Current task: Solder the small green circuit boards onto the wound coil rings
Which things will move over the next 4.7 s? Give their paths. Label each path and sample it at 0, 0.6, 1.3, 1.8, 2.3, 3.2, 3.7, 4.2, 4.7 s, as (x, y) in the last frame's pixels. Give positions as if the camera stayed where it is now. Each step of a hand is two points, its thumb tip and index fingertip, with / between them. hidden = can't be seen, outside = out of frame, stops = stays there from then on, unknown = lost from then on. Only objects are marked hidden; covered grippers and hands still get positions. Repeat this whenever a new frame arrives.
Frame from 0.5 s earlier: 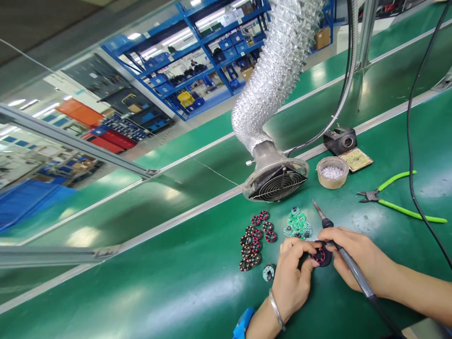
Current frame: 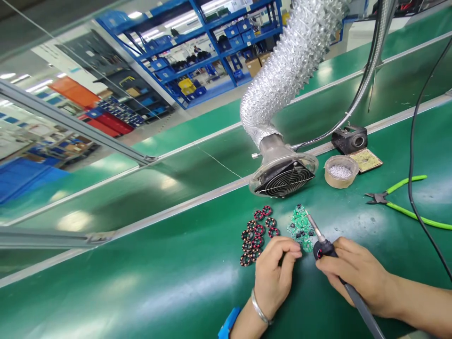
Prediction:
soldering iron: (340, 274) (360, 258) (359, 243) (349, 255) (352, 263) (344, 255) stops
small green circuit board: hidden (308, 247) (332, 241) (325, 253) (319, 249) (324, 260) stops
left hand: (294, 248)/(300, 254) (302, 245)/(309, 243) (321, 268)/(335, 276) (321, 254)/(324, 265) (324, 253)/(328, 272) (301, 267)/(313, 269) (312, 257)/(320, 264) (311, 265)/(322, 269) (308, 258)/(321, 261)
right hand: (331, 270)/(318, 270) (336, 253)/(330, 249) (343, 247)/(330, 233) (340, 260)/(319, 247) (335, 262)/(321, 254) (335, 262)/(319, 256) stops

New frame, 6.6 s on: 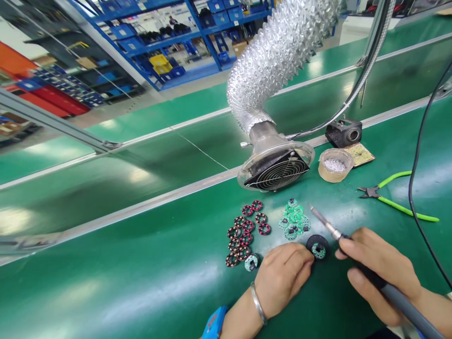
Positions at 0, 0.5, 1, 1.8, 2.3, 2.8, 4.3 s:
soldering iron: (371, 274) (387, 302) (383, 302) (390, 296) (336, 252) (344, 268) (380, 288)
right hand: (357, 270)/(345, 245) (368, 299)/(353, 291) (368, 293)/(349, 289) (372, 287)/(353, 284) (324, 248)/(307, 245) (330, 259)/(312, 255) (364, 283)/(348, 284)

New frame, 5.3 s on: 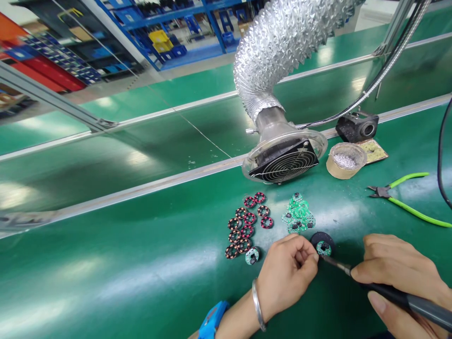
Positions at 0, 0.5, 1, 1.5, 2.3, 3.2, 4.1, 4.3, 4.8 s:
soldering iron: (397, 297) (403, 293) (399, 253) (355, 251) hidden (391, 290) (354, 268) (349, 264) (344, 256)
left hand: (313, 257)/(315, 266) (312, 257)/(315, 266) (321, 269)/(316, 249) (321, 262)/(318, 238) (310, 260)/(313, 264) stops
right hand: (374, 288)/(356, 289) (387, 290)/(367, 289) (371, 250)/(371, 231) (336, 250)/(327, 245) unknown

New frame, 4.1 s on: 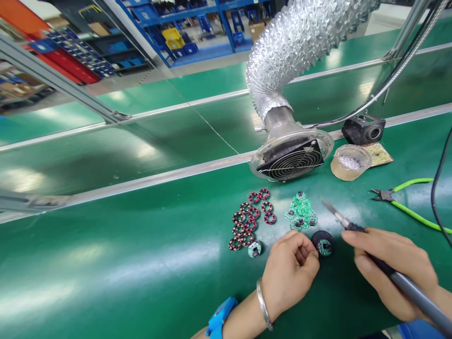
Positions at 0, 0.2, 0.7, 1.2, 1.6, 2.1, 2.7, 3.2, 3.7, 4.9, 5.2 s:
soldering iron: (355, 266) (349, 263) (345, 255) (353, 255) (348, 256) (354, 251) (349, 253) (342, 245) hidden (352, 248) (350, 266)
red wound coil ring: hidden hidden hidden (329, 253) (321, 268) (311, 289) hidden hidden hidden hidden hidden
small green circuit board: (324, 247) (324, 249) (325, 248) (331, 250) (325, 265) (313, 292) (264, 267) (207, 156) (208, 140) stops
coil ring with green board attached: (255, 249) (255, 249) (255, 249) (255, 249) (255, 249) (255, 249) (258, 276) (201, 161) (200, 144) stops
left hand: (309, 256)/(314, 262) (311, 255)/(313, 263) (311, 256)/(314, 265) (318, 253)/(321, 254) (315, 257)/(327, 254) (307, 297)/(306, 292) (271, 259)/(267, 251) (221, 164)/(213, 164) (237, 208)/(232, 204) (323, 250)/(319, 242) (314, 248)/(321, 251)

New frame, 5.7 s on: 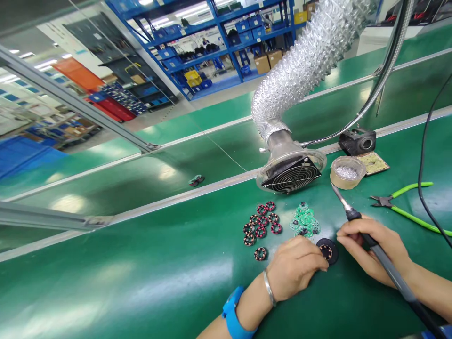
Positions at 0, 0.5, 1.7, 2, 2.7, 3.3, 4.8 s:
soldering iron: (372, 243) (359, 238) (345, 258) (345, 254) (360, 258) (386, 242) (392, 299)
small green circuit board: hidden (316, 228) (324, 248) (326, 255) (325, 252) stops
thin silver solder wire: (227, 153) (227, 153) (227, 153) (227, 153) (227, 153) (228, 155) (225, 180)
left hand: (319, 263)/(329, 269) (314, 230)/(317, 226) (311, 259)/(317, 255) (317, 257)/(321, 259) (314, 258)/(317, 263) (280, 202)/(280, 203) (306, 270)/(317, 269)
right hand: (346, 240)/(344, 239) (338, 227)/(331, 226) (338, 257)/(319, 258) (336, 254)/(319, 253) (342, 251)/(328, 253) (359, 231)/(351, 229) (376, 292)/(359, 290)

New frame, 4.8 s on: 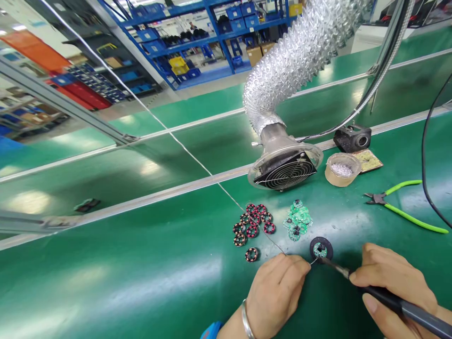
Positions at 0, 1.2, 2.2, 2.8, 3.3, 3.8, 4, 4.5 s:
soldering iron: (391, 300) (389, 293) (418, 210) (355, 272) (353, 274) (394, 300) (390, 300) (388, 297)
thin silver solder wire: (212, 176) (211, 177) (174, 217) (199, 191) stops
left hand: (300, 270)/(312, 269) (295, 270)/(306, 271) (259, 244)/(262, 239) (312, 257)/(318, 262) (308, 260)/(316, 264) stops
right hand: (373, 292)/(357, 292) (373, 292)/(359, 290) (382, 195)/(379, 182) (337, 258)/(324, 259) (340, 264)/(323, 262) (377, 295)/(360, 290) (372, 290)/(354, 286) (370, 290)/(355, 287)

